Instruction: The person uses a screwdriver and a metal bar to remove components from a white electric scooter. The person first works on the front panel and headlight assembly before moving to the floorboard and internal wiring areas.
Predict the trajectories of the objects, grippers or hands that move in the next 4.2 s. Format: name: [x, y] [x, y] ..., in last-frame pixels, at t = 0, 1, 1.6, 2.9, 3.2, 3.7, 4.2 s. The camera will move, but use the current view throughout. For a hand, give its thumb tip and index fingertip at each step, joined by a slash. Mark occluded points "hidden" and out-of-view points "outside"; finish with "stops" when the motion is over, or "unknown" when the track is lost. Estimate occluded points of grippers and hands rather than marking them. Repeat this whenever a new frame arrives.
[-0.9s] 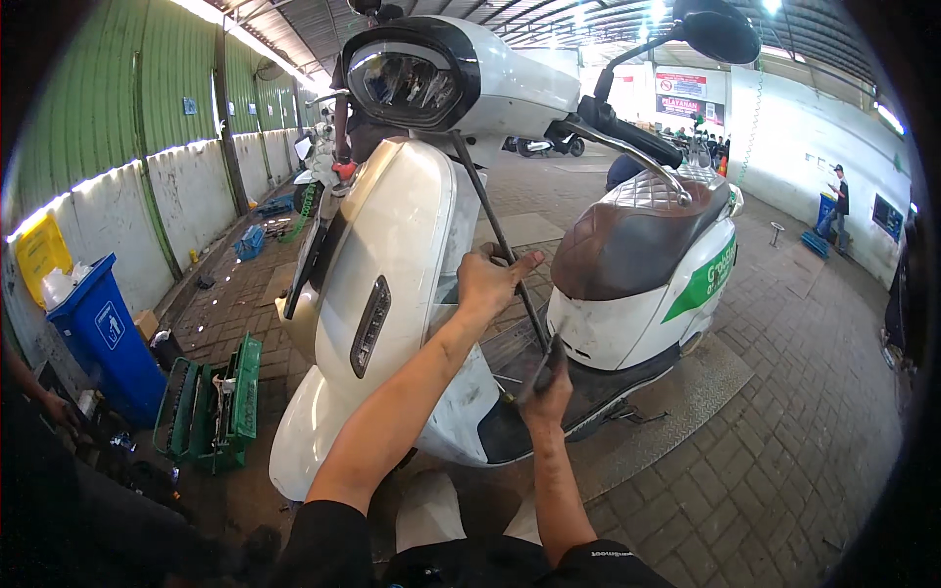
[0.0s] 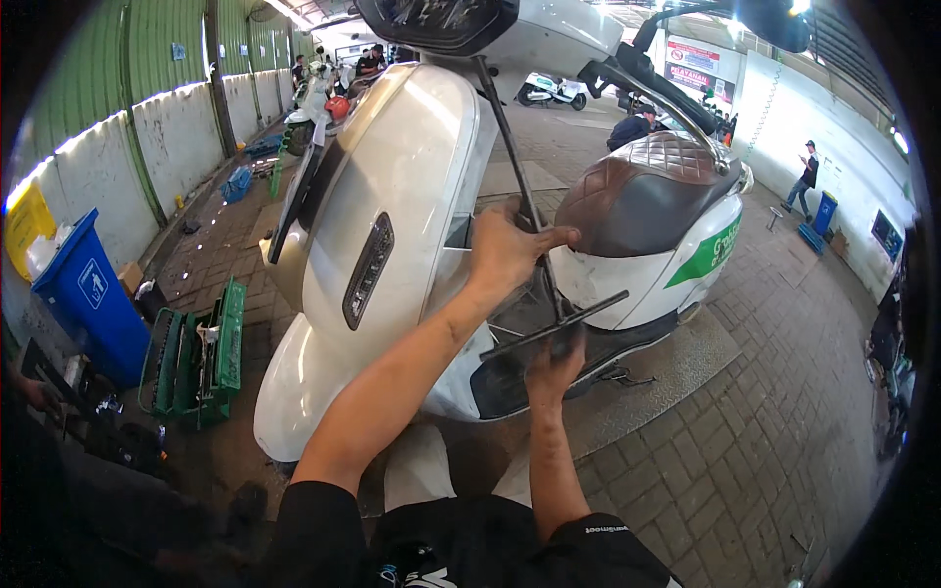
black T-handle socket wrench: [528, 203] [528, 195] [517, 178] [513, 184] [521, 184] [552, 189] [554, 166]
left hand: [561, 234]/[542, 225] [538, 213]/[540, 220] [528, 192]/[533, 193] [532, 204]/[540, 201] [540, 207]/[538, 203] [561, 200]/[553, 204] [559, 197]/[565, 200]
right hand: [530, 334]/[574, 314] [558, 308]/[534, 307] [551, 288]/[535, 285] [555, 294]/[527, 301] [563, 296]/[549, 293] [564, 305]/[563, 292] [604, 290]/[572, 283]

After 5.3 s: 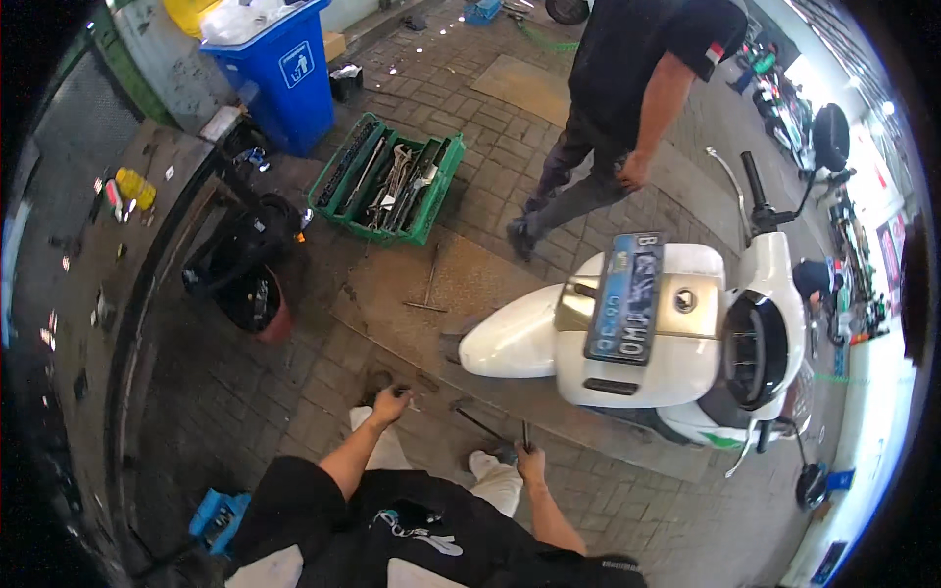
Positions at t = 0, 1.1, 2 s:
left hand: [412, 395]/[410, 393] [393, 312]/[398, 308] [701, 475]/[696, 464]
right hand: [516, 444]/[524, 447] [297, 536]/[289, 507] outside/[758, 586]

